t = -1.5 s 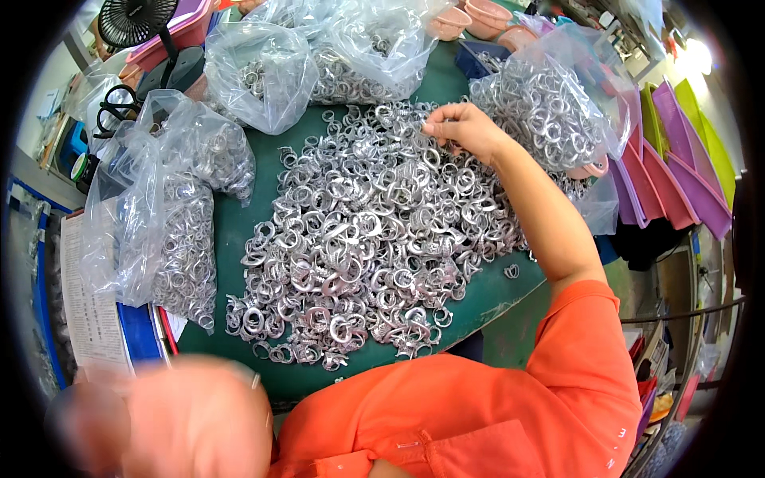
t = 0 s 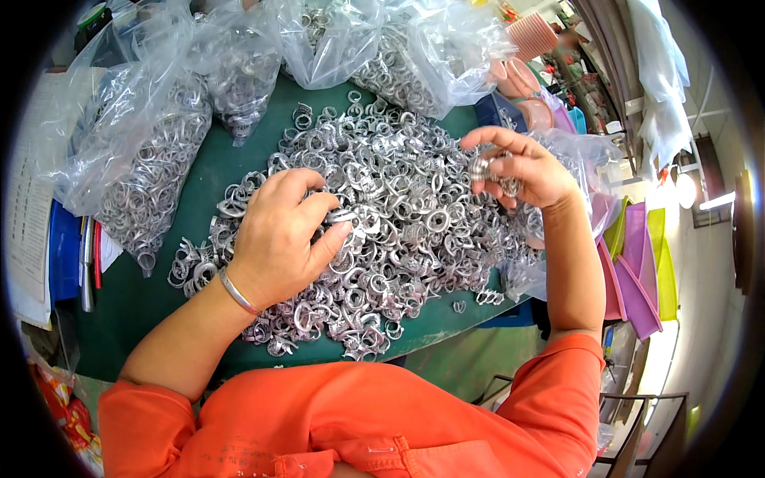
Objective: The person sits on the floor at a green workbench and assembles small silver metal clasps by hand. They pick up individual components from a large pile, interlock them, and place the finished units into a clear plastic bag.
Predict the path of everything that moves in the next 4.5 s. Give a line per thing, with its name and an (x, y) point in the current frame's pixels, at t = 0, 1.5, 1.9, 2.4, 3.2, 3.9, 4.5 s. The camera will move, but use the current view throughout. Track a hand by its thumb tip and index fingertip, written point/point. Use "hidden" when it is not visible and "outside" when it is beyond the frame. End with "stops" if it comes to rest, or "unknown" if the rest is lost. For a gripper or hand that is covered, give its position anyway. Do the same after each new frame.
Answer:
small silver ring: hidden (393, 136) (404, 140) (374, 13) hidden hidden hidden
right hand: (493, 164)/(469, 150) (393, 134)/(399, 126) (402, 131)/(401, 133) outside/(370, 7) (430, 146)/(430, 139) (453, 168)/(449, 147) (443, 175)/(434, 158)

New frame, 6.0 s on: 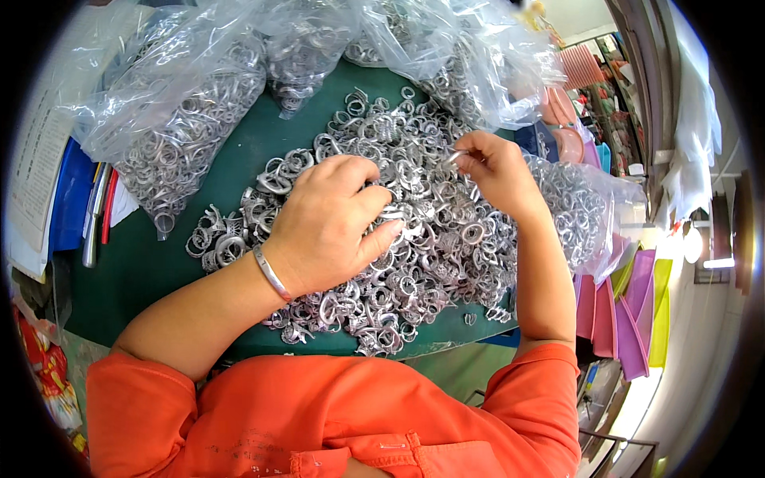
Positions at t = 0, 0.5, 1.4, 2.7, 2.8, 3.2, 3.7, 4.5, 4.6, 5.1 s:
handful of small silver rings: (457, 158) (542, 195) (491, 226) (490, 186) (490, 183) (494, 176) (504, 184) (600, 232) (637, 235) hidden
right hand: (461, 165)/(456, 156) (552, 198)/(550, 179) (494, 222)/(494, 203) (473, 198)/(479, 195) (492, 190)/(492, 190) (505, 164)/(499, 164) (498, 161)/(498, 164) (619, 213)/(609, 209) (652, 225)/(644, 221) (488, 230)/(488, 217)

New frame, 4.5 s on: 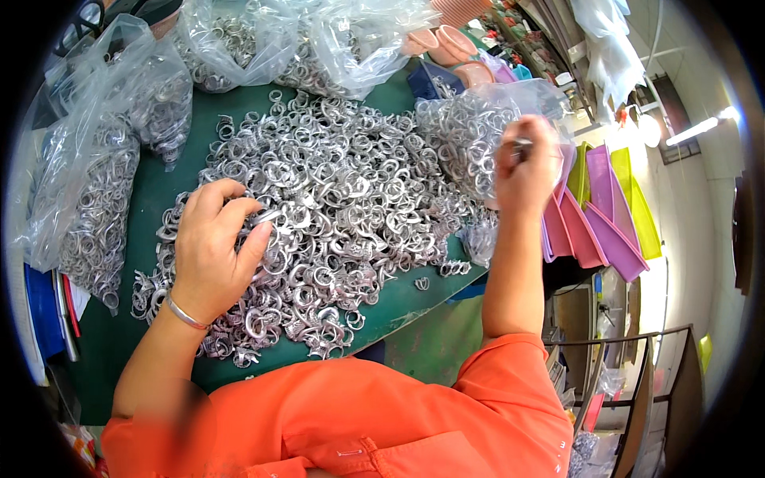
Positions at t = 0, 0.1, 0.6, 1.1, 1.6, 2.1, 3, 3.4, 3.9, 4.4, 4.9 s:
large silver ring: (263, 216) (265, 215) (269, 215) (268, 217) (268, 215) (271, 216) (303, 220) hidden hidden hidden hidden
handful of small silver rings: (521, 148) (570, 136) hidden hidden hidden hidden hidden hidden hidden hidden hidden
ornate silver ring: hidden hidden hidden (410, 182) (385, 189) (380, 210) (336, 224) (317, 209) hidden hidden hidden
left hand: (259, 226)/(251, 206) (263, 226)/(254, 206) (266, 226)/(256, 207) (269, 226)/(256, 206) (269, 225)/(257, 204) (272, 226)/(258, 207) (313, 240)/(314, 198) (304, 197)/(317, 173) (110, 32)/(108, 38) (308, 224)/(319, 218) (309, 222)/(318, 205)
right hand: (535, 120)/(522, 121) (584, 120)/(572, 119) (405, 193)/(400, 181) (409, 177)/(400, 166) (381, 193)/(389, 194) (385, 219)/(384, 216) (345, 227)/(350, 219) (339, 227)/(330, 205) (394, 178)/(392, 170) (389, 166)/(383, 157) (327, 231)/(329, 209)

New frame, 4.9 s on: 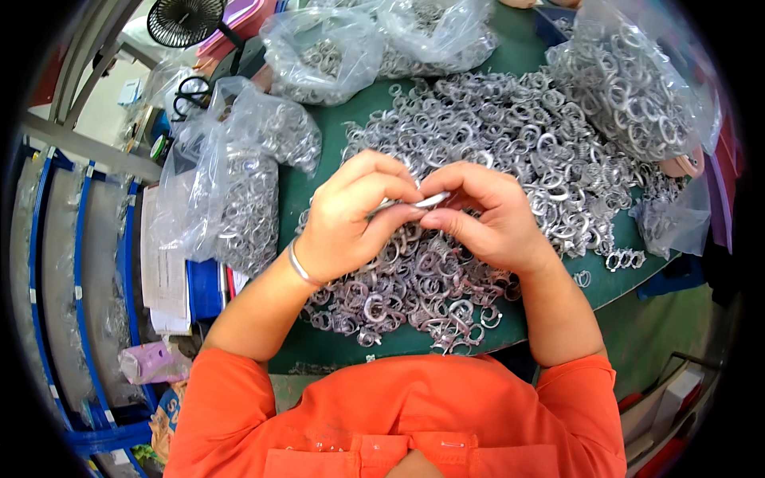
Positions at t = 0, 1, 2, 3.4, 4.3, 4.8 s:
left hand: (409, 211)/(408, 193) (373, 274)/(359, 250) (372, 276)/(360, 251) (374, 279)/(361, 254) (374, 280)/(363, 251) (383, 248)/(367, 200)
right hand: (425, 218)/(424, 194) (523, 189)/(522, 197) (475, 173)/(470, 141) (488, 140)/(479, 123) (476, 163)/(467, 155) (468, 193)/(453, 174)

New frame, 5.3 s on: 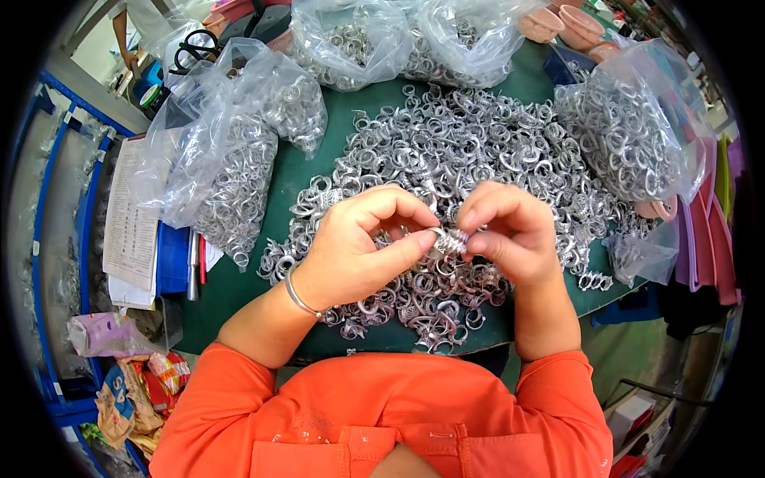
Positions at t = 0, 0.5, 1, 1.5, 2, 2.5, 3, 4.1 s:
cluster of interlocked silver rings: (448, 241) (439, 243) (435, 236) (433, 217) (435, 213) (439, 214) (429, 214) (427, 228)
left hand: (426, 242)/(432, 224) (425, 240)/(424, 229) (419, 230)/(413, 220) (415, 228)/(410, 217) (420, 234)/(418, 222) (418, 225)/(424, 215) (412, 215)/(417, 206) (411, 225)/(409, 221)
right hand: (469, 248)/(466, 225) (445, 259)/(450, 227) (440, 256)/(444, 232) (437, 234)/(443, 207) (453, 212)/(447, 201) (454, 207)/(445, 195) (429, 228)/(432, 197) (421, 245)/(425, 216)

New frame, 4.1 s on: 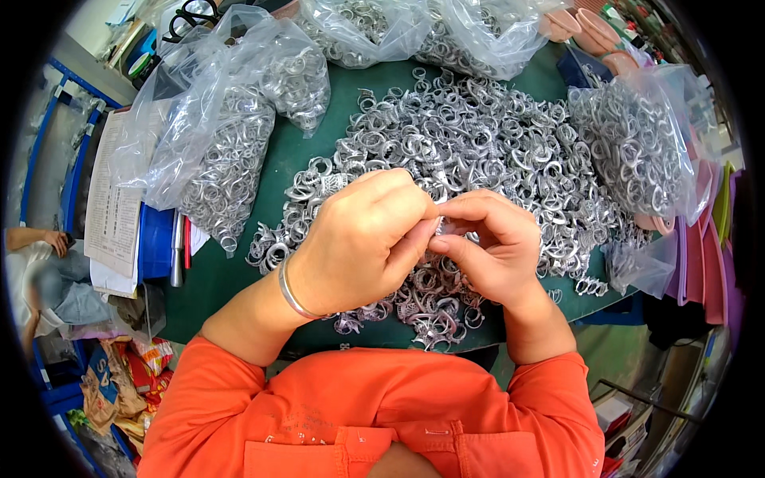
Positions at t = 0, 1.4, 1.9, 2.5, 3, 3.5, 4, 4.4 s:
cluster of interlocked silver rings: (440, 226) (441, 220) (451, 208) (431, 212) (451, 227) (458, 228) (461, 198) (449, 213)
left hand: (425, 221)/(423, 218) (424, 231)/(420, 199) (425, 227)/(429, 212) (439, 232)/(438, 191) (432, 213)/(417, 184) (449, 244)/(451, 203) (438, 224)/(437, 212) (431, 223)/(431, 213)
right hand: (431, 242)/(438, 212) (450, 235)/(455, 215) (444, 225)/(453, 191) (443, 218)/(445, 202) (453, 220)/(453, 208) (463, 233)/(461, 213) (469, 214)/(468, 179) (461, 213)/(464, 184)

